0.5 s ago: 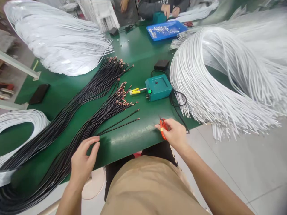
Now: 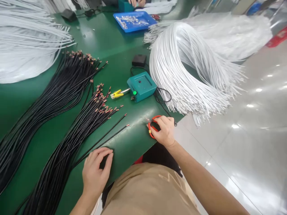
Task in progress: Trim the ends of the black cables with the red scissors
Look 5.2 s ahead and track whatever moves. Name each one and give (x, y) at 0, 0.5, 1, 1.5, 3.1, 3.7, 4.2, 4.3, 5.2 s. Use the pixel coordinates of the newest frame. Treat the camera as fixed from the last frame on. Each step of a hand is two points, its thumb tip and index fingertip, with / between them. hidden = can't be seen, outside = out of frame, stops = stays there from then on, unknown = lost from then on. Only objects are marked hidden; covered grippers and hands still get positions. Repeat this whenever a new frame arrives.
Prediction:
red scissors: (153, 127) (145, 134) (136, 167) (138, 182) (154, 132) (152, 123) (152, 123) (152, 123) (147, 126)
single black cable: (96, 149) (96, 149) (96, 149) (96, 149) (96, 149) (96, 149) (96, 149) (96, 149) (114, 130)
red plastic stool: (139, 160) (139, 160) (139, 160) (139, 160) (139, 160) (149, 154) (147, 159) (147, 160) (144, 169)
left hand: (111, 155)/(112, 151) (116, 158)/(119, 151) (134, 168)/(136, 157) (141, 171)/(144, 176) (134, 144)/(132, 133) (128, 160)/(135, 148) (125, 157)/(133, 149) (125, 157)/(133, 150) (116, 136)/(115, 123)
right hand: (150, 124)/(153, 123) (140, 135)/(145, 137) (155, 178)/(152, 169) (152, 189)/(157, 198) (161, 138)/(162, 148) (157, 147)/(157, 147) unknown

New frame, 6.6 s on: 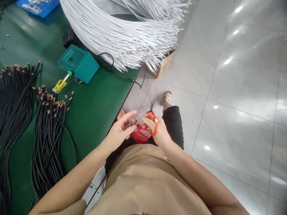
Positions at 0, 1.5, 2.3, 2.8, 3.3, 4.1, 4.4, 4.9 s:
red scissors: (152, 121) (146, 123) (147, 129) (144, 129) (151, 124) (148, 121) (146, 124) (148, 124)
left hand: (136, 126)/(136, 112) (136, 127)/(136, 117) (136, 126)/(136, 118) (135, 126)/(136, 119) (135, 126)/(136, 116) (135, 126)/(138, 117) (135, 127)/(138, 119) (136, 126)/(137, 116)
right hand: (142, 116)/(143, 121) (139, 122)/(136, 123) (142, 125)/(142, 126) (143, 126)/(147, 130) (141, 120)/(144, 128) (139, 118)/(140, 124) (138, 120)/(139, 127) (138, 120)/(139, 123)

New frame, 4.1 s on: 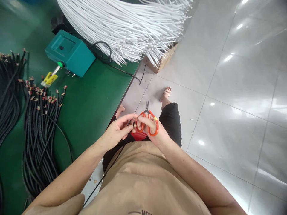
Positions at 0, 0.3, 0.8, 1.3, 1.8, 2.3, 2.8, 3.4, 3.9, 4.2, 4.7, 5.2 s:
red scissors: (148, 121) (147, 123) (148, 124) (146, 123) (144, 123) (143, 123) (145, 123) (145, 124) (136, 127) (132, 132) (129, 134) (130, 134)
single black cable: (117, 158) (118, 159) (114, 157) (114, 156) (114, 155) (115, 154) (113, 150) (110, 157) (100, 153) (100, 154) (101, 150) (107, 153)
small bunch of black cables: hidden hidden hidden hidden hidden hidden hidden hidden (58, 159) (67, 162) (81, 161) (69, 165)
left hand: (135, 126)/(138, 115) (134, 127)/(137, 118) (135, 126)/(136, 115) (132, 122)/(135, 112) (132, 124)/(137, 118) (131, 122)/(134, 113) (128, 120)/(131, 115) (128, 126)/(132, 113) (66, 129)/(47, 126) (82, 130)/(59, 121) (87, 135)/(81, 119) (69, 145)/(70, 134)
right hand: (139, 117)/(140, 124) (137, 120)/(138, 127) (137, 119)/(138, 122) (137, 120)/(136, 121) (135, 122)/(139, 129) (132, 120)/(133, 120) (134, 120)/(134, 124) (135, 120)/(137, 125) (126, 125)/(126, 125) (122, 130)/(121, 132) (120, 132)/(119, 134) (123, 133)/(124, 137)

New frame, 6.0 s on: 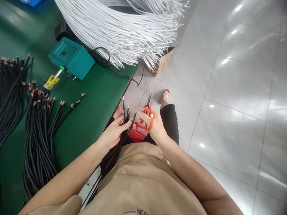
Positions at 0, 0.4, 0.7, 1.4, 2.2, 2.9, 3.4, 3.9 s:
red scissors: (148, 115) (144, 119) (144, 120) (147, 119) (143, 119) (144, 128) stops
small bunch of black cables: (117, 149) (114, 153) (113, 152) (112, 153) (111, 153) stops
left hand: (134, 121)/(132, 120) (131, 122)/(131, 114) (131, 122)/(133, 111) (132, 125)/(131, 115) (133, 126)/(134, 117) (130, 124)/(133, 119) stops
right hand: (138, 111)/(138, 115) (132, 115)/(135, 120) (133, 116)/(134, 121) (136, 115)/(136, 119) (135, 119)/(139, 128) (138, 126)/(140, 129) (141, 127)/(147, 133) (145, 126)/(148, 132)

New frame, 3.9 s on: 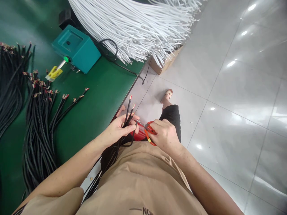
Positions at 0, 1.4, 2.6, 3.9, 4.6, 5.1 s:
red scissors: (148, 131) (148, 126) (143, 126) (152, 121) (150, 124) (152, 119)
left hand: (137, 125)/(139, 120) (140, 129)/(137, 120) (118, 104)/(131, 113) (137, 129)/(133, 123) (136, 125)/(136, 117) (133, 117)/(137, 118)
right hand: (149, 127)/(153, 133) (140, 124)/(141, 126) (131, 123)/(134, 127) (143, 116)/(143, 124) (139, 119)/(140, 125) (141, 113)/(140, 115)

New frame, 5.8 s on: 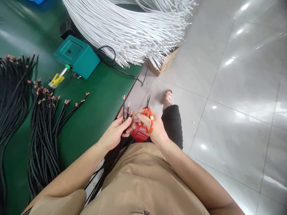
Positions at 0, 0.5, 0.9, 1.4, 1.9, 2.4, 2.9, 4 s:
red scissors: (148, 118) (148, 116) (147, 117) (148, 119) (143, 116) (147, 114) (148, 116) (146, 120)
left hand: (133, 118)/(137, 121) (131, 117)/(135, 117) (134, 123)/(135, 115) (135, 123)/(133, 113) (136, 124)/(137, 121) (130, 117)/(134, 113) (133, 122)/(132, 108) (135, 126)/(137, 116)
right hand: (137, 113)/(137, 116) (137, 112)/(139, 117) (136, 113)/(138, 121) (137, 114)/(138, 121) (133, 113)/(132, 112) (136, 111)/(138, 114) (136, 112)/(136, 115) (135, 117)/(138, 122)

